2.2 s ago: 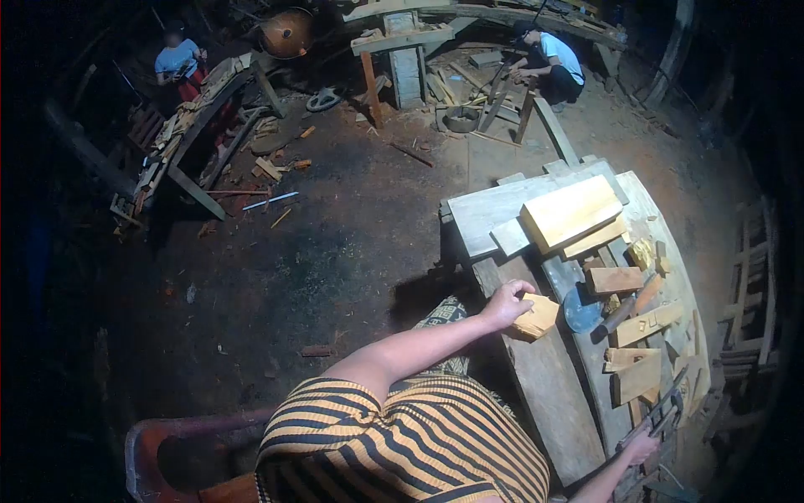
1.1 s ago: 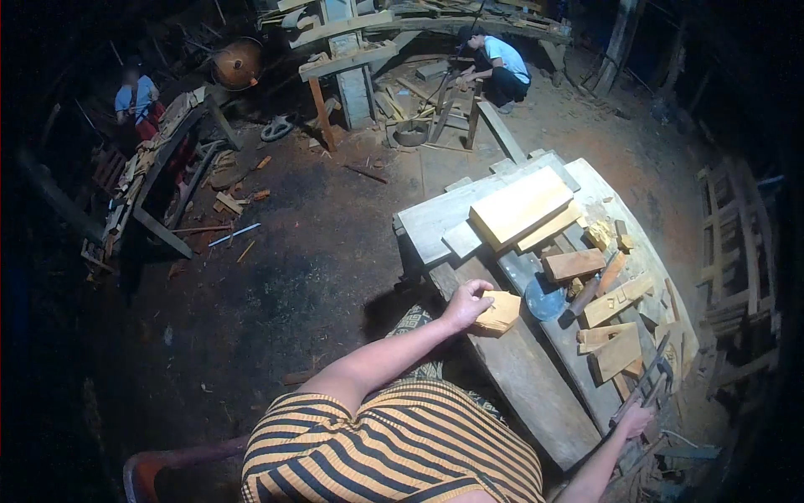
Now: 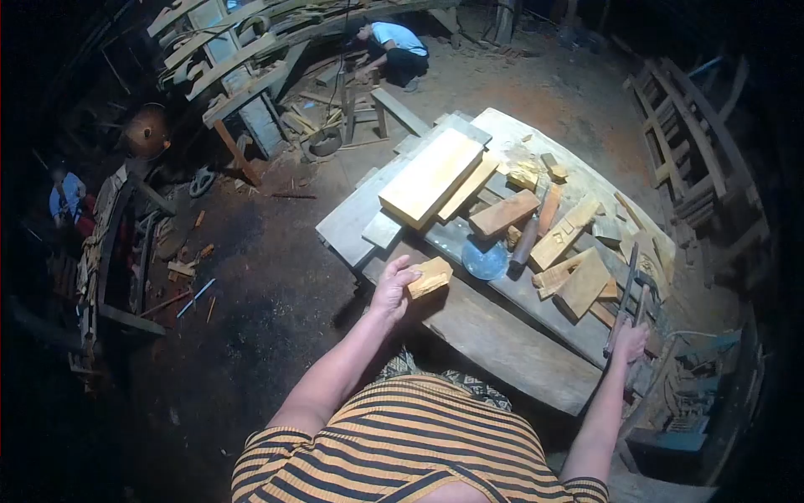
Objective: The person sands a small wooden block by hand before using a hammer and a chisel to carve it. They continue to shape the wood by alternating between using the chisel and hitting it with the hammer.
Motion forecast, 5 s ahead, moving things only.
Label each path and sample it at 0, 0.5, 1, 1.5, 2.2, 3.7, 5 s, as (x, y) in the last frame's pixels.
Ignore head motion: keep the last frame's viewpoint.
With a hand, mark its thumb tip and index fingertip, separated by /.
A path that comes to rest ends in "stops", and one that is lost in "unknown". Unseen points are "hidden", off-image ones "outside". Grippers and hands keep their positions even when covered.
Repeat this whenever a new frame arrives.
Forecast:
left hand: (417, 272)/(409, 256) (419, 278)/(414, 263) (422, 281)/(414, 264) (421, 282)/(411, 262) (415, 277)/(410, 263) (426, 286)/(414, 264) (424, 284)/(413, 265)

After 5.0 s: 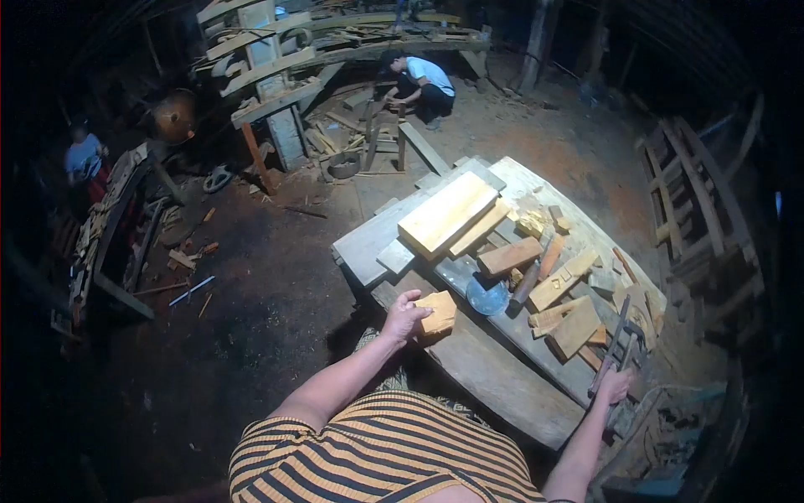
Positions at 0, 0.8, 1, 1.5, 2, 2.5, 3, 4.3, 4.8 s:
small yellow wooden block: (436, 313) (434, 316) (436, 317) (436, 316) (449, 281) (469, 306) (455, 316) (436, 262) (396, 243)
wooden-handled chisel: (535, 264) (535, 264) (535, 264) (535, 264) (535, 264) (535, 264) (535, 264) (508, 276) (449, 319)
left hand: (430, 310)/(420, 292) (427, 309)/(420, 291) (426, 307)/(420, 291) (426, 307)/(422, 292) (438, 283)/(433, 254) (460, 306)/(459, 273) (450, 292)/(469, 291) (415, 235)/(439, 231) (376, 224)/(395, 210)
right hand: (614, 366)/(627, 372) (615, 365)/(626, 372) (615, 367)/(626, 373) (614, 364)/(627, 369) (577, 324)/(595, 308) (476, 316)/(482, 301) (463, 325)/(463, 321) (505, 335)/(521, 291) (466, 375)/(474, 334)

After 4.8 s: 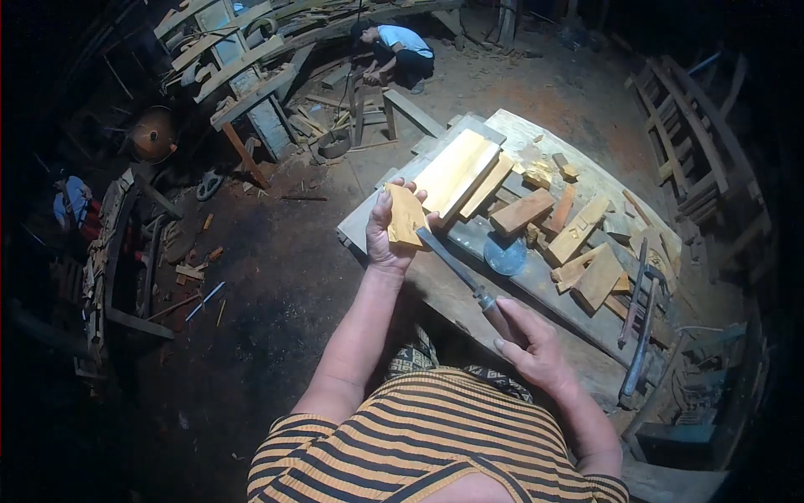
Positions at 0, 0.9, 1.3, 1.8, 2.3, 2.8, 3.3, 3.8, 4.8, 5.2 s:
small yellow wooden block: (406, 216) (410, 223) (411, 232) (411, 236) (416, 248) (429, 255) (421, 253) (412, 254) (416, 248) (406, 252)
wooden-handled chisel: (475, 289) (476, 305) (472, 310) (470, 310) (475, 314) (469, 332) (485, 318) (476, 320) (468, 327) (465, 329)
left hand: (380, 200)/(398, 181) (399, 211)/(408, 187) (409, 219)/(411, 198) (408, 227)/(408, 205) (413, 238)/(418, 219) (412, 237)/(430, 223) (400, 235)/(421, 221) (405, 239)/(420, 223) (398, 233)/(412, 215) (387, 243)/(408, 219)
right hand: (500, 346)/(504, 302) (511, 369)/(506, 320) (500, 372)/(501, 323) (494, 372)/(495, 325) (499, 368)/(497, 324) (499, 382)/(494, 337) (513, 371)/(512, 335) (508, 377)/(501, 337) (501, 379)/(500, 340) (500, 382)/(496, 342)

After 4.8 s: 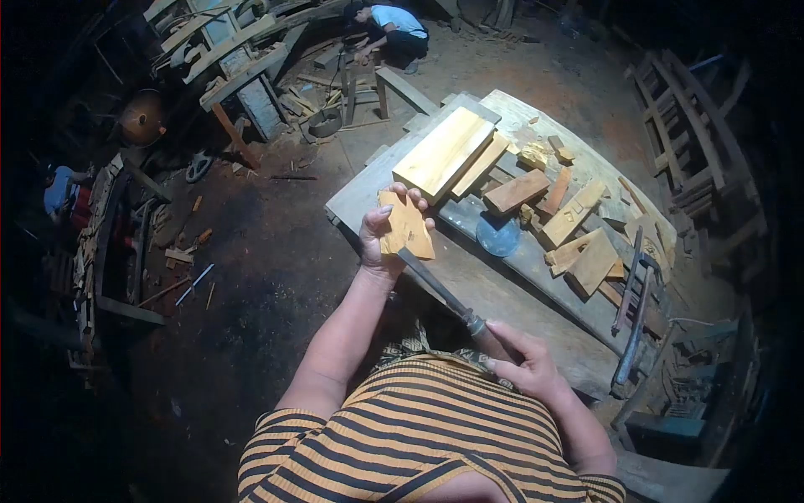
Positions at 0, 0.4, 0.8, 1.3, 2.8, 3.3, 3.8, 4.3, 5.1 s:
small yellow wooden block: (406, 225) (395, 229) (386, 241) (377, 246) (375, 231) stops
wooden-handled chisel: (460, 309) (457, 311) (451, 324) (447, 324) (449, 315) (450, 317) (445, 316) stops
left hand: (387, 209)/(401, 190) (374, 218)/(398, 194) (383, 239)/(392, 205) (378, 245)/(373, 206) (360, 222)/(370, 193) (385, 238)/(383, 196) (374, 234)/(364, 201) (377, 229)/(362, 203) (374, 230)/(372, 199)
right hand: (493, 364)/(493, 323) (492, 368)/(489, 326) (481, 384)/(480, 340) (474, 384)/(475, 337) (481, 377)/(480, 332) (479, 379)/(479, 332) (472, 377)/(473, 330) stops

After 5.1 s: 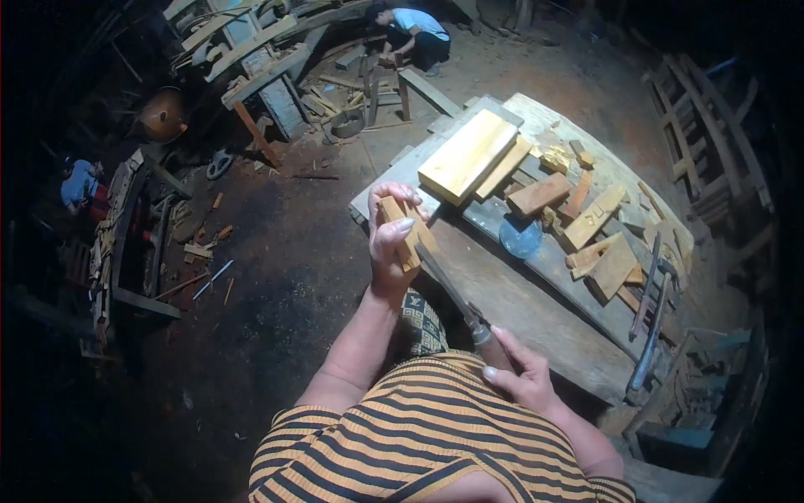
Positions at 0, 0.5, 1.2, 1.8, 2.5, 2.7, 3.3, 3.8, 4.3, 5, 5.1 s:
small yellow wooden block: (404, 231) (368, 247) (381, 238) (396, 229) (409, 225) (421, 220) (425, 231) (415, 225) (418, 246) stops
wooden-handled chisel: (467, 314) (458, 313) (450, 311) (459, 311) (467, 309) (474, 307) (482, 305) (481, 300) (480, 310) (467, 313) (466, 312)
left hand: (405, 225)/(402, 196) (377, 235)/(363, 217) (384, 215)/(374, 206) (403, 212)/(399, 192) (423, 199)/(420, 186) (436, 195)/(435, 187) (431, 189)/(438, 186) (423, 198)/(426, 193) (428, 209)/(426, 209) (420, 216)/(428, 216) (412, 220)/(423, 218)
right hand: (490, 375)/(493, 331) (483, 374)/(486, 327) (476, 367)/(475, 326) (468, 377)/(464, 344) (475, 376)/(479, 355) (470, 374)/(477, 354) (472, 367)/(483, 350) (480, 367)/(487, 348) (478, 367)/(476, 336) (471, 356)/(482, 338) (473, 356)/(484, 337)

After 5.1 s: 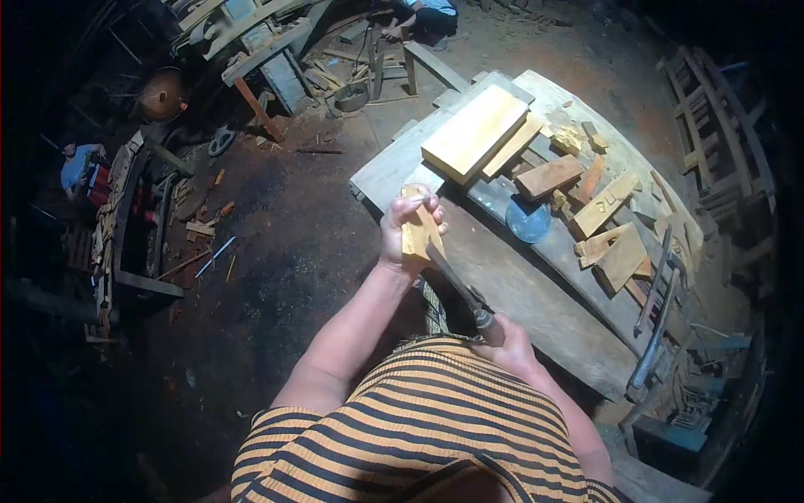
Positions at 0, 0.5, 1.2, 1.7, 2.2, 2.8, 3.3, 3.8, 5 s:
small yellow wooden block: (421, 229) (409, 217) (421, 229) (422, 218) (417, 151) (420, 250) (438, 242) (442, 219) (452, 229)
wooden-handled chisel: (469, 298) (467, 292) (480, 306) (481, 299) (474, 244) (481, 309) (483, 306) (499, 300) (507, 299)
left hand: (412, 201)/(424, 198) (414, 203)/(419, 185) (446, 239)/(431, 203) (448, 229)/(443, 195) (431, 158)/(422, 115) (429, 245)/(426, 221) (446, 232)/(439, 215) (429, 188)/(463, 188) (446, 211)/(451, 191)
right hand: (474, 345)/(486, 326) (462, 347)/(469, 330) (457, 344)/(458, 328) (464, 347)/(467, 333) (465, 306)/(477, 288) (488, 351)/(503, 338) (490, 347)/(499, 330) (508, 354)/(517, 332) (524, 346)/(528, 333)

